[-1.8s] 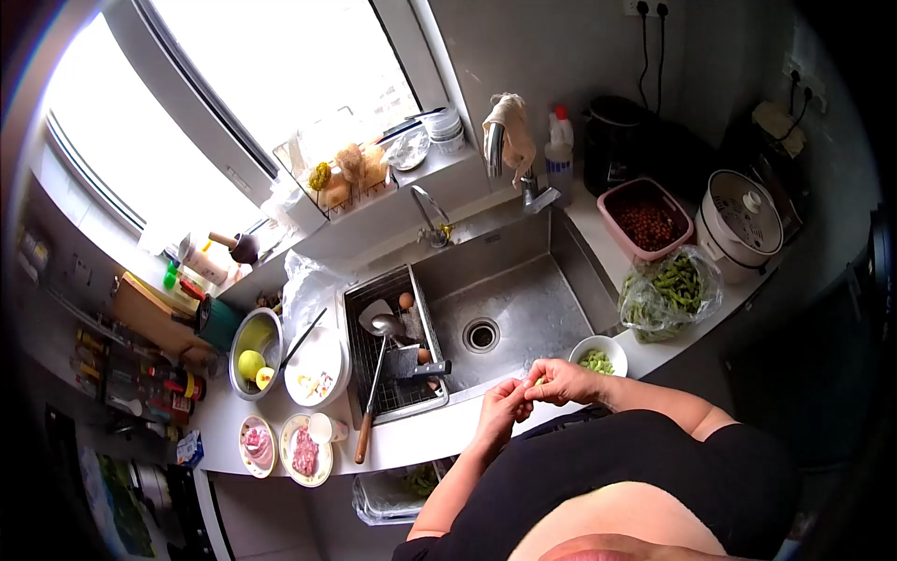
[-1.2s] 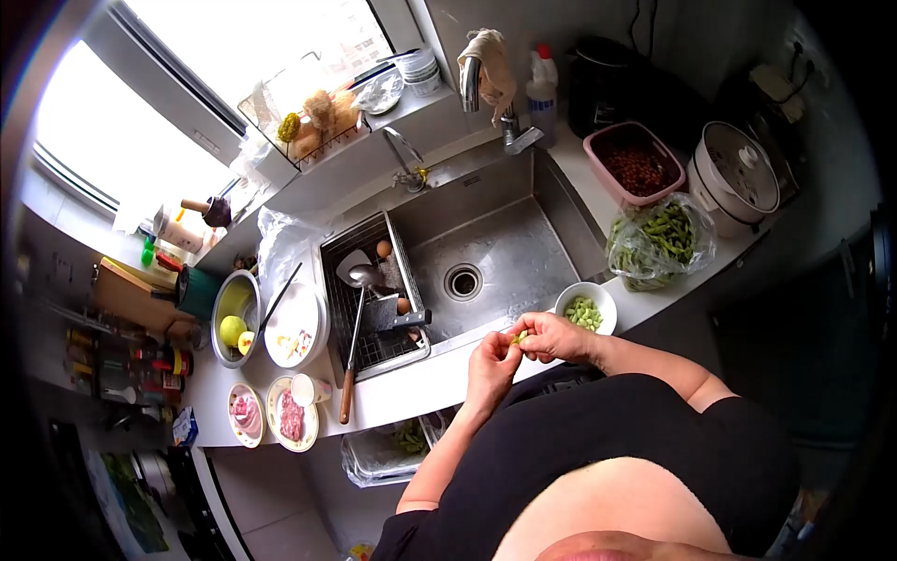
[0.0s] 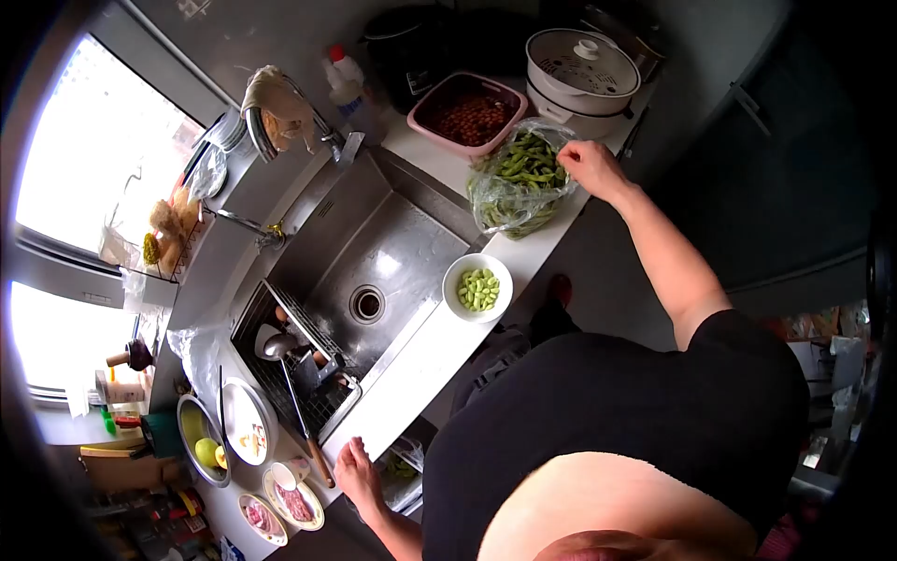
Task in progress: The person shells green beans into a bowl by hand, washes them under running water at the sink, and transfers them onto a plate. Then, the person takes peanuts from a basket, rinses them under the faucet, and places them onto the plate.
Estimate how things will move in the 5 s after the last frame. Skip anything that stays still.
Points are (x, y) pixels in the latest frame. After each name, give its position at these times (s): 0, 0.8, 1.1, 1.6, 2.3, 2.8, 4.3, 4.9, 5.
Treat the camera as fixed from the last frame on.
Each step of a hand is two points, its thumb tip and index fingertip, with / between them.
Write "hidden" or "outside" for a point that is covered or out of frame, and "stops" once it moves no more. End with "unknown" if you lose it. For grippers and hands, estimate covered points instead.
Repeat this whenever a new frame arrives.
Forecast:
green bean pod: hidden hidden hidden hidden (434, 242) (415, 277) (408, 294) (414, 307) (418, 312)
left hand: (353, 441)/(358, 444) (417, 360)/(412, 359) (431, 336)/(425, 334) (453, 304)/(445, 301) (442, 252)/(446, 241) (430, 288)/(417, 278) (413, 299)/(411, 295) (416, 314)/(418, 313) (417, 315)/(420, 314)
right hand: (562, 159)/(560, 159) (535, 175)/(527, 159) (542, 201)/(539, 182) (520, 170)/(525, 163) (453, 246)/(456, 244) (424, 282)/(425, 282) (416, 294)/(408, 286) (417, 265)/(421, 280) (417, 308)/(430, 297)

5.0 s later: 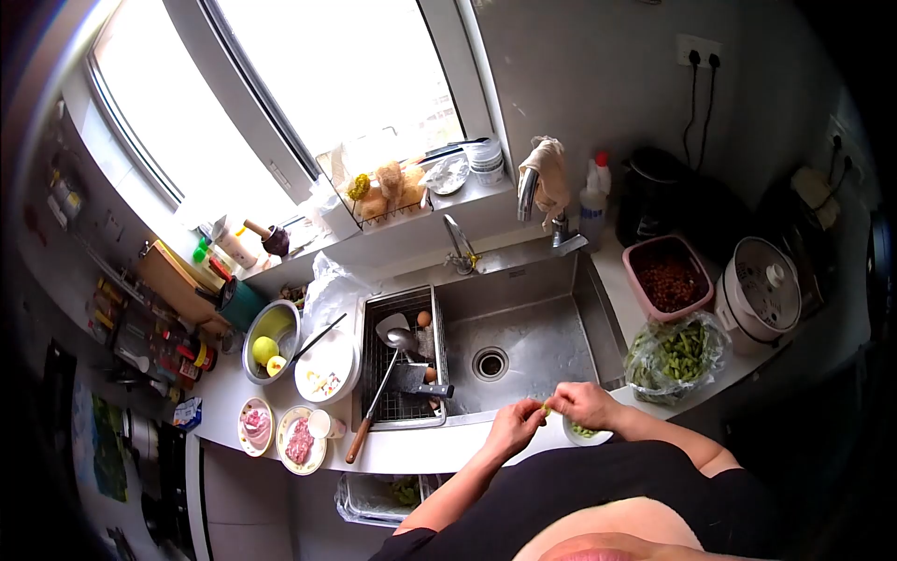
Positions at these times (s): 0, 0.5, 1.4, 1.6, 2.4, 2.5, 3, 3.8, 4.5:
left hand: (545, 410)/(544, 410) (545, 417)/(545, 427) (540, 398)/(530, 401) (536, 397)/(529, 403) (538, 418)/(543, 416) (540, 417)/(544, 416) (542, 418)/(540, 415) (391, 496)/(382, 489) (575, 418)/(578, 405)
right hand: (550, 406)/(560, 404) (539, 433)/(557, 419) (535, 426)/(540, 435) (539, 419)/(544, 419) (543, 420)/(549, 420) (543, 416)/(548, 422) (626, 366)/(609, 376) (684, 357)/(690, 359) (689, 362)/(694, 356)

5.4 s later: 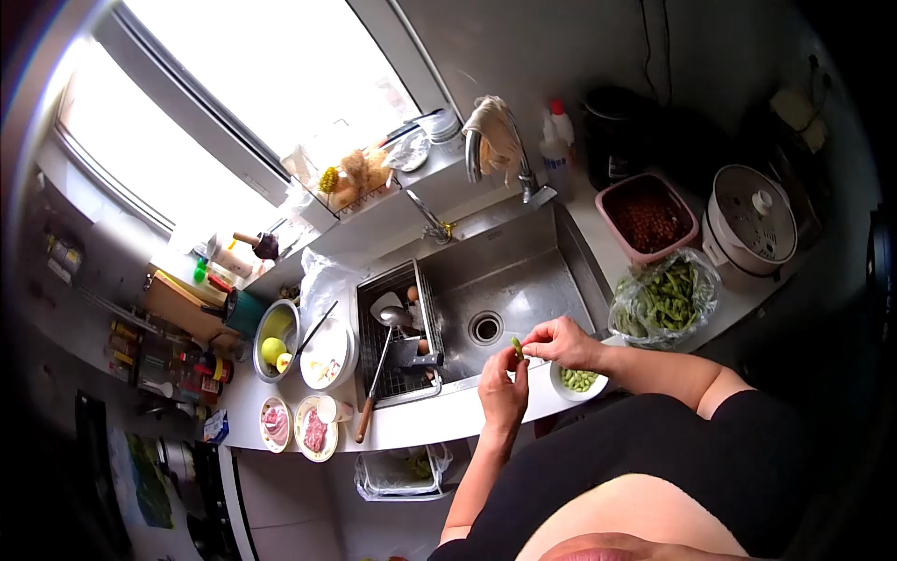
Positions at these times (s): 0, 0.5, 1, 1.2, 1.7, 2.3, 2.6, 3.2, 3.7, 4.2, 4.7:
green bean pod: (517, 346) (524, 354) (520, 354) (520, 355) (516, 360) (519, 382) (513, 387) (515, 386) (516, 389) (518, 396) (529, 409)
left hand: (524, 361)/(516, 349) (530, 362)/(520, 361) (527, 364)/(518, 366) (525, 367)/(521, 362) (510, 365)/(516, 356) (518, 381)/(523, 379) (512, 381)/(516, 384) (515, 387)/(517, 389) (507, 381)/(510, 381) (517, 396)/(511, 391) (523, 398)/(518, 392)
right hand: (527, 350)/(525, 350) (530, 356)/(531, 359) (525, 362)/(532, 362) (523, 363)/(533, 361) (523, 353)/(534, 357) (524, 381)/(525, 374) (513, 380)/(520, 377) (518, 399)/(527, 384) (518, 386)/(523, 391) (517, 398)/(531, 387) (521, 390)/(530, 416)

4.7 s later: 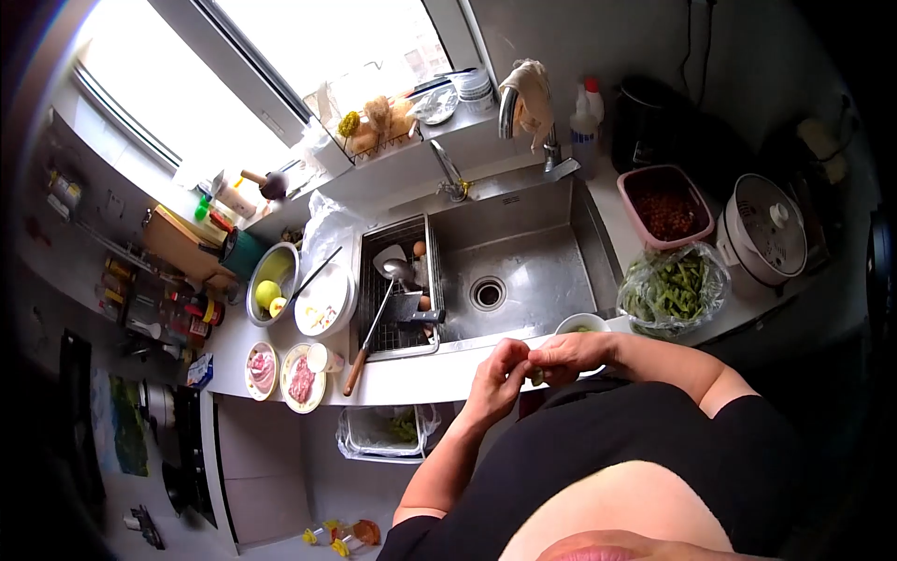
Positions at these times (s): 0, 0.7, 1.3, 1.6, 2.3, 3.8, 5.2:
green bean pod: (535, 374) (395, 407) hidden hidden hidden hidden hidden
green bean pod: hidden hidden hidden hidden (546, 298) (545, 322) (386, 422)
left hand: (531, 362)/(526, 355) (386, 410)/(385, 408) (412, 388)/(415, 394) (470, 348)/(471, 350) (549, 310)/(545, 297) (538, 318)/(544, 329) (384, 418)/(380, 425)
right hand: (531, 353)/(536, 382) (581, 316)/(574, 330) (688, 273)/(689, 275) (678, 302)/(688, 303) (558, 305)/(557, 299) (547, 328)/(547, 321) (640, 302)/(632, 301)

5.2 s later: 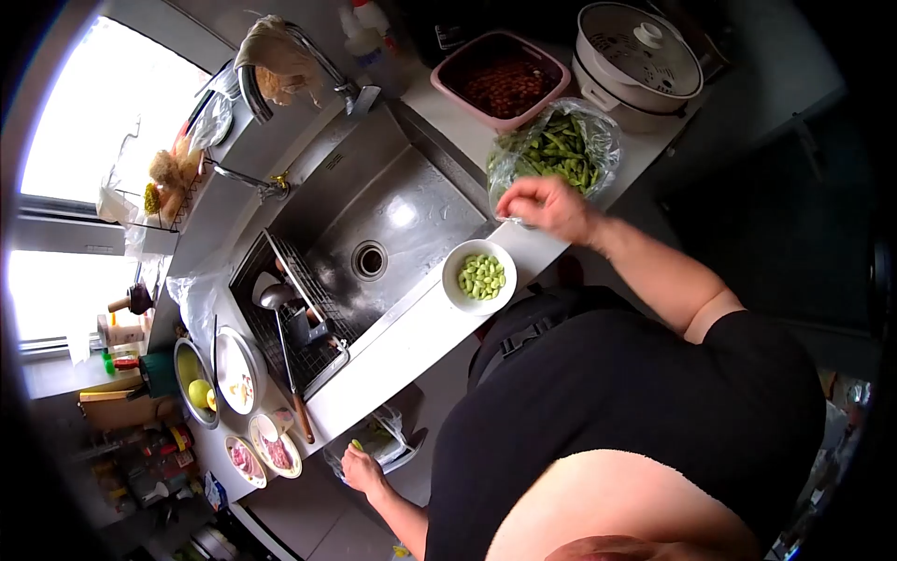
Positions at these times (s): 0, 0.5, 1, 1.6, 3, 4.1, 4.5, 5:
green bean pod: hidden hidden hidden (560, 157) (409, 250) (411, 278) (407, 318) hidden
left hand: (352, 445)/(355, 451) (358, 345)/(360, 335) (520, 183)/(500, 165) (550, 170)/(546, 146) (405, 256)/(409, 249) (412, 268)/(407, 275) (390, 313)/(387, 317) (342, 447)/(347, 451)
right hand: (513, 209)/(502, 213) (539, 200)/(541, 164) (551, 187)/(556, 163) (569, 158)/(571, 148) (413, 249)/(411, 236) (413, 281)/(429, 283) (463, 258)/(456, 277) (472, 261)/(466, 281)

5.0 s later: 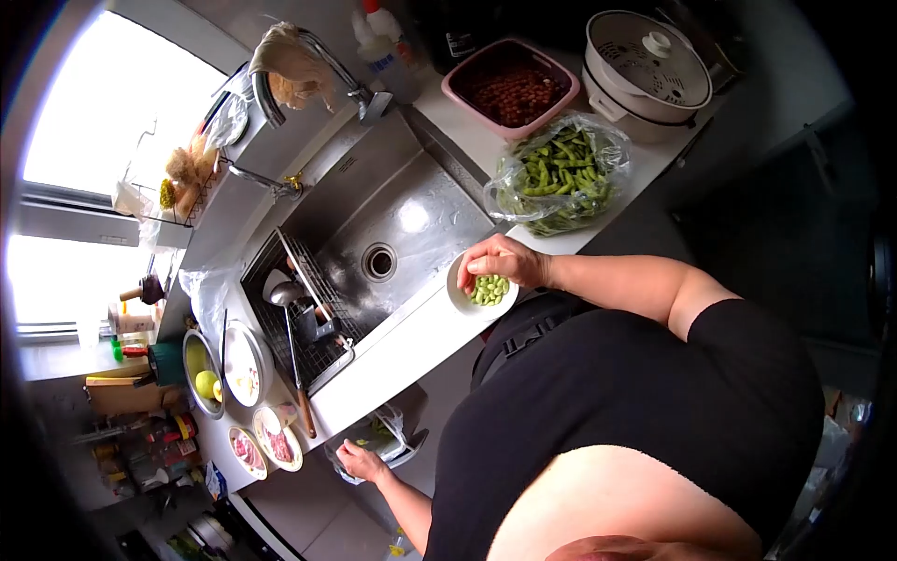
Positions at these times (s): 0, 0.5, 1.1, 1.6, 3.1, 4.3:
green bean pod: hidden hidden hidden hidden (393, 279) (406, 293)
left hand: (343, 443)/(348, 447) (316, 401)/(334, 399) (363, 349)/(379, 353) (418, 311)/(429, 318) (402, 290)/(393, 276) (399, 294)/(398, 281)
right hand: (473, 268)/(467, 287) (538, 163)/(542, 156) (569, 178)/(574, 174) (569, 204)/(575, 197) (403, 289)/(409, 281) (408, 261)/(407, 263)

